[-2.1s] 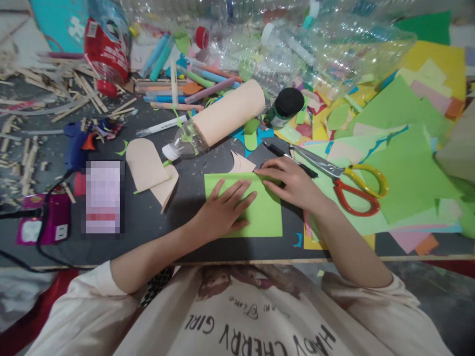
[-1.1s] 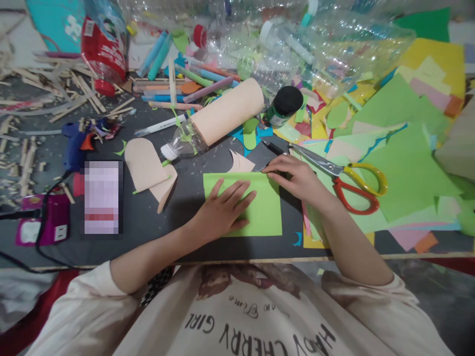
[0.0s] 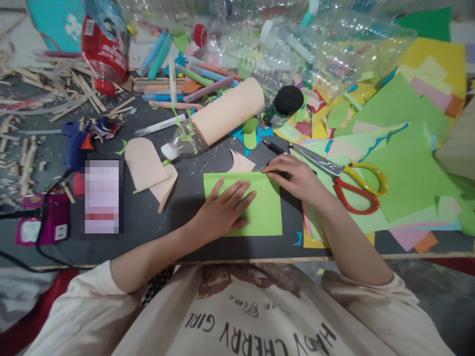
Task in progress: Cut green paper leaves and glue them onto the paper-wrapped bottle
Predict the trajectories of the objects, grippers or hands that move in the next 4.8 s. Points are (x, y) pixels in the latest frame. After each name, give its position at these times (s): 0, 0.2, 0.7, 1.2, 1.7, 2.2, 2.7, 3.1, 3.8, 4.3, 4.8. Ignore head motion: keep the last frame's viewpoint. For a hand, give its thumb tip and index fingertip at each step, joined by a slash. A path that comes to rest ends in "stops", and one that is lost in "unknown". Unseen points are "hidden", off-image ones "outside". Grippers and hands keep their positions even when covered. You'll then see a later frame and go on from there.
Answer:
left hand: (247, 218)/(254, 194) (247, 218)/(254, 195) (247, 218)/(254, 195) (247, 218)/(254, 195) (247, 218)/(253, 195) (247, 218)/(254, 193) (247, 220)/(247, 187) stops
right hand: (269, 173)/(261, 176) (269, 173)/(261, 176) (268, 173)/(261, 177) (269, 173)/(261, 177) (269, 173)/(261, 177) (269, 173)/(261, 177) (269, 173)/(262, 177) (247, 171)/(245, 176) (267, 165)/(254, 165) (258, 187)/(242, 177) (257, 189)/(244, 175)

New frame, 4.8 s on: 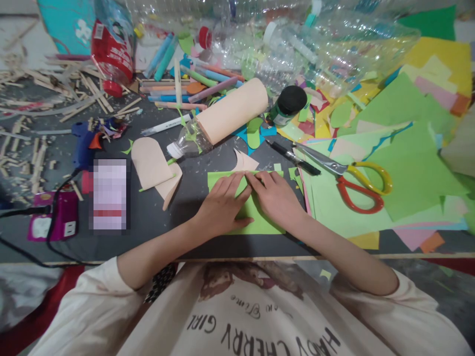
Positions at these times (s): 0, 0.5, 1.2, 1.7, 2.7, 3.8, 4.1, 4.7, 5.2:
light green paper sheet: (249, 205) (249, 203) (249, 203) (250, 202) (247, 202) (247, 204) (257, 201) (244, 117) (239, 116)
scissors with red and yellow handles: (344, 172) (344, 172) (344, 172) (344, 172) (344, 172) (344, 172) (344, 172) (345, 173) (359, 175)
left hand: (249, 218)/(252, 184) (250, 217)/(251, 187) (249, 217)/(250, 187) (249, 217)/(250, 186) (243, 216)/(245, 187) (229, 198)/(232, 175) (232, 180)/(234, 170) (211, 150)/(216, 167) (223, 158)/(222, 156)
right hand: (261, 188)/(247, 174) (278, 191)/(263, 175) (285, 190)/(273, 173) (289, 188)/(279, 172) (253, 202)/(253, 170) (264, 184)/(259, 173) (281, 171)/(266, 165) (350, 188)/(350, 164) (348, 189)/(352, 176)

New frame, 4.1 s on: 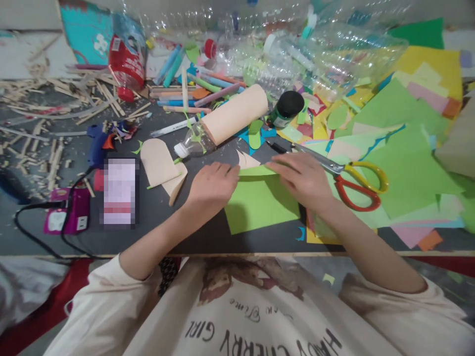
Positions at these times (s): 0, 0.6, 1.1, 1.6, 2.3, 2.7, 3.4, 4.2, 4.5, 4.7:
light green paper sheet: (258, 198) (245, 119) (242, 117) (233, 97) (239, 97) (227, 116) (226, 117) (236, 128) stops
scissors with red and yellow handles: (341, 170) (343, 172) (357, 173) (309, 214) (283, 203) (280, 203) (280, 206) (279, 209) stops
left hand: (235, 177)/(237, 169) (215, 149)/(219, 165) (227, 156)/(226, 155) (221, 155)/(219, 147) (221, 153)/(223, 148) (223, 154)/(223, 148) (220, 152)/(221, 150) (231, 162)/(223, 147) (234, 164)/(226, 153) (234, 165)/(225, 154)
right hand: (281, 169)/(266, 164) (348, 187)/(348, 163) (345, 187)/(350, 175) (307, 226)/(302, 227) (280, 211)/(275, 218) (277, 209)/(280, 219) (276, 216)/(271, 216) unknown

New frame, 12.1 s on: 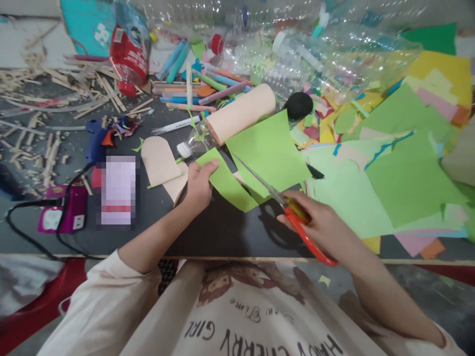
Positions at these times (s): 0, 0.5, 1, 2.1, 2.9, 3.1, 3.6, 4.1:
light green paper strip: (226, 183) (228, 185) (229, 174) (267, 161) (275, 170) (278, 174) (275, 179) (273, 177)
scissors with red and yellow handles: (284, 203) (300, 215) (313, 174) stops
left hand: (220, 158)/(217, 171) (216, 159)/(212, 172) (232, 159)/(225, 156) (243, 168)/(235, 156) (236, 162)/(232, 167) (245, 171)/(238, 164) (257, 180)/(243, 169) (253, 181)/(240, 172)
right hand: (277, 214)/(278, 203) (307, 225)/(298, 210) (317, 182)/(309, 169) (257, 166)/(259, 177) (255, 163)/(255, 192) (252, 167)/(254, 194) (248, 172)/(254, 193) (248, 174)/(254, 197)

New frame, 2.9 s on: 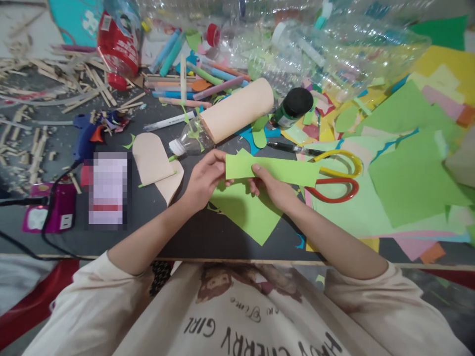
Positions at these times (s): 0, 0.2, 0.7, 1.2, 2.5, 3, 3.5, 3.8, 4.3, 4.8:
light green paper strip: (272, 170) (275, 175) (272, 180) (269, 178) (271, 178) stops
left hand: (230, 162)/(227, 166) (239, 171)/(233, 164) (252, 181)/(238, 169) (249, 182)/(235, 172) (239, 174)/(236, 165) (241, 176)/(237, 167) (243, 175)/(237, 167) (245, 172)/(238, 175) (245, 172)/(232, 182) (239, 174)/(240, 175)
right hand: (252, 163)/(252, 192) (249, 167)/(250, 195) (244, 172)/(250, 194) (244, 174)/(250, 197) (248, 172)/(252, 197) (246, 173)/(254, 196) (246, 173)/(253, 197) (247, 172)/(253, 197) (247, 173)/(254, 197) (250, 167)/(254, 195)

